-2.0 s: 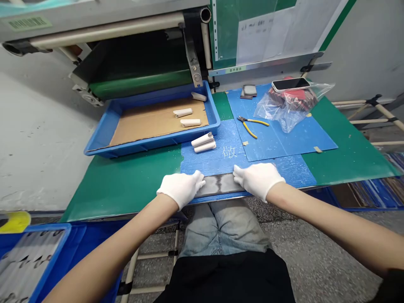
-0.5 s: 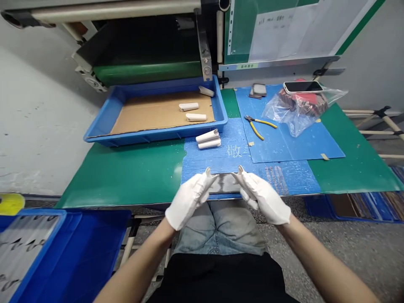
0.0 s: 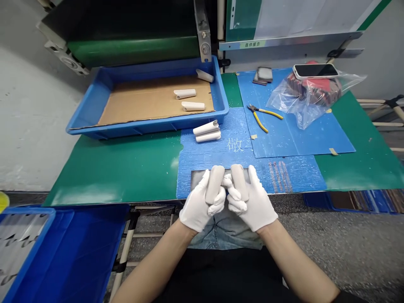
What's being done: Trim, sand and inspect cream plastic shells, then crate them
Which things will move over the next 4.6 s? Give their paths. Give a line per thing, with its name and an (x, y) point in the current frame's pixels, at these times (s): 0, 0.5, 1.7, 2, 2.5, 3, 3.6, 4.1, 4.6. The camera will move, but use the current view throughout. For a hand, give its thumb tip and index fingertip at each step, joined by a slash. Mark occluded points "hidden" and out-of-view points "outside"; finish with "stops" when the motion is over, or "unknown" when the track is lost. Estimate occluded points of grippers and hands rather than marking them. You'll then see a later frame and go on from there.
cream plastic shell: (214, 184) (174, 181) (200, 181) (196, 181) (206, 183) (204, 183) (195, 183) (208, 178) (181, 176)
cream plastic shell: (239, 183) (262, 179) (235, 181) (239, 180) (236, 182) (238, 181) (251, 171) (233, 177) (262, 180)
left hand: (208, 170)/(224, 187) (183, 178)/(181, 178) (208, 184)/(199, 179) (208, 186)/(201, 178) (214, 192)/(207, 182) (211, 192)/(204, 184) (206, 186)/(203, 176) (205, 163)/(220, 178) (188, 176)/(181, 176)
right hand: (247, 167)/(229, 183) (259, 175)/(259, 187) (230, 182)/(234, 175) (228, 184)/(232, 176) (231, 186)/(232, 174) (232, 186)/(233, 175) (245, 171)/(240, 171) (235, 164)/(225, 182) (255, 184)/(262, 176)

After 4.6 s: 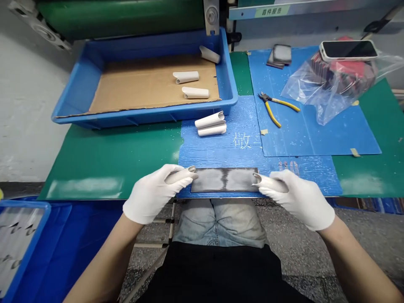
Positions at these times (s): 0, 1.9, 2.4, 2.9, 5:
cream plastic shell: (180, 176) (194, 177) (195, 175) (209, 180) (209, 177)
cream plastic shell: (270, 183) (259, 180) (249, 177) (238, 181) (240, 179)
left hand: (188, 177)/(181, 175) (210, 185)/(205, 170) (209, 184)/(203, 170) (214, 192)/(208, 176) (205, 189)/(211, 179)
right hand: (263, 187)/(271, 178) (242, 185)/(241, 170) (236, 187)/(236, 170) (233, 191)/(235, 174) (244, 191)/(237, 176)

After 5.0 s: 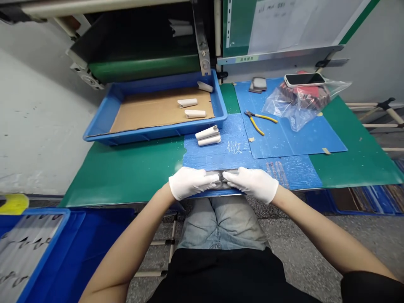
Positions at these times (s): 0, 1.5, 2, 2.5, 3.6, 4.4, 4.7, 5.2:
cream plastic shell: (208, 178) hidden outside hidden hidden hidden hidden hidden
cream plastic shell: (234, 177) hidden hidden (136, 228) hidden hidden hidden hidden
left hand: (205, 188)/(210, 179) (111, 208)/(111, 207) outside (22, 290)/(30, 274) unknown

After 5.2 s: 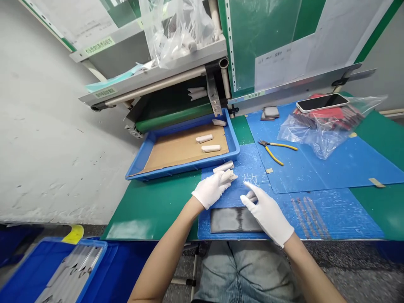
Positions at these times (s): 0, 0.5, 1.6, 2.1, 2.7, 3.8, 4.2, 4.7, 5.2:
cream plastic shell: (226, 179) (212, 208) (208, 217) (204, 214) (208, 218) (210, 239) (224, 238) (222, 229) (198, 219)
cream plastic shell: (227, 174) (265, 211) (269, 211) (266, 211) (271, 220) (281, 242) (255, 240) (254, 226) (292, 221)
left hand: (231, 184)/(232, 172) (217, 214)/(215, 206) (215, 222)/(212, 213) (210, 218)/(209, 208) (215, 220)/(213, 210) (215, 240)/(215, 225) (216, 225)/(232, 237) (216, 213)/(232, 229) (205, 217)/(201, 223)
right hand: (243, 196)/(244, 184) (257, 219)/(255, 208) (263, 214)/(268, 209) (261, 215)/(264, 209) (263, 219)/(264, 207) (278, 239)/(271, 223) (256, 223)/(247, 242) (258, 208)/(244, 226) (292, 211)/(281, 217)

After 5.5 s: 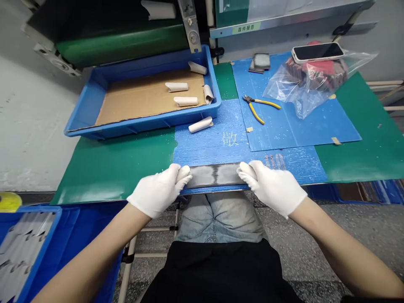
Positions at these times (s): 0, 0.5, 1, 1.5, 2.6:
cream plastic shell: (179, 178) (190, 173) (188, 178) (190, 176) (208, 176)
cream plastic shell: (250, 174) (245, 169) (247, 174) (248, 172) (231, 175)
left hand: (190, 176)/(179, 176) (198, 174)/(191, 173) (197, 176)/(190, 174) (199, 176)/(195, 169) (207, 165)/(218, 176)
right hand: (243, 174)/(247, 171) (239, 170)/(241, 163) (237, 172)/(241, 167) (240, 174)/(242, 166) (232, 165)/(222, 176)

